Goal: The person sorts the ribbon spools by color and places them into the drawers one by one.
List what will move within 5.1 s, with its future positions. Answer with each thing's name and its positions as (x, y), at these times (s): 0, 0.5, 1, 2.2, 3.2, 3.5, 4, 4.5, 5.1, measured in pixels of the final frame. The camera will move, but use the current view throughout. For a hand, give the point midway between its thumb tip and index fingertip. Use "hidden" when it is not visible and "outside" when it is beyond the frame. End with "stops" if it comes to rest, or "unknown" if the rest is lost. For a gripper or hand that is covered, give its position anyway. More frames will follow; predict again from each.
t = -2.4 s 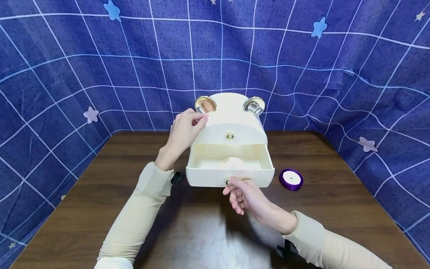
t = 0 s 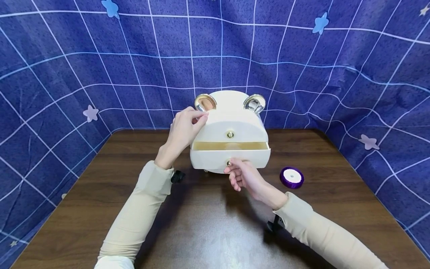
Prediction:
curved cream drawer with gold knob: (224, 172) (224, 172) (224, 172) (227, 167) (228, 171) (228, 174) (228, 179) (229, 184) (230, 189)
right hand: (223, 166) (223, 162) (221, 157) (220, 174) (221, 180) (221, 182) (221, 189) (221, 195) (222, 202)

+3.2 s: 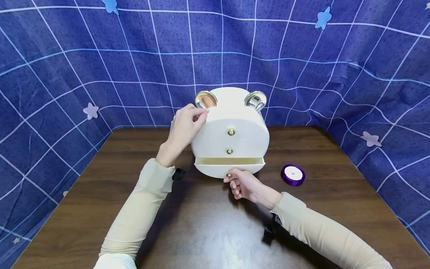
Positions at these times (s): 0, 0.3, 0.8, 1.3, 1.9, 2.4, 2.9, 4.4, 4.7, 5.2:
curved cream drawer with gold knob: (229, 169) (229, 172) (229, 177) (230, 182) (231, 187) stops
purple ribbon spool: (293, 174) (293, 174) (293, 174) (293, 174) (293, 174) (293, 174) (293, 174) (280, 162) (273, 162) (253, 165)
left hand: (203, 112) (203, 113) (203, 112) (203, 112) (203, 113) (203, 112) (203, 112) (206, 113) (209, 116) (209, 119)
right hand: (222, 178) (222, 180) (222, 187) (222, 193) (223, 199) (242, 183) (279, 154) (269, 160) (261, 161) (241, 164)

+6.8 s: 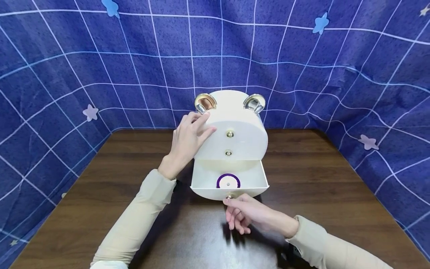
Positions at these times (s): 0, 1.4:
curved cream drawer with gold knob: (229, 189) (228, 172)
purple ribbon spool: (228, 182) (228, 165)
right hand: (222, 211) (220, 182)

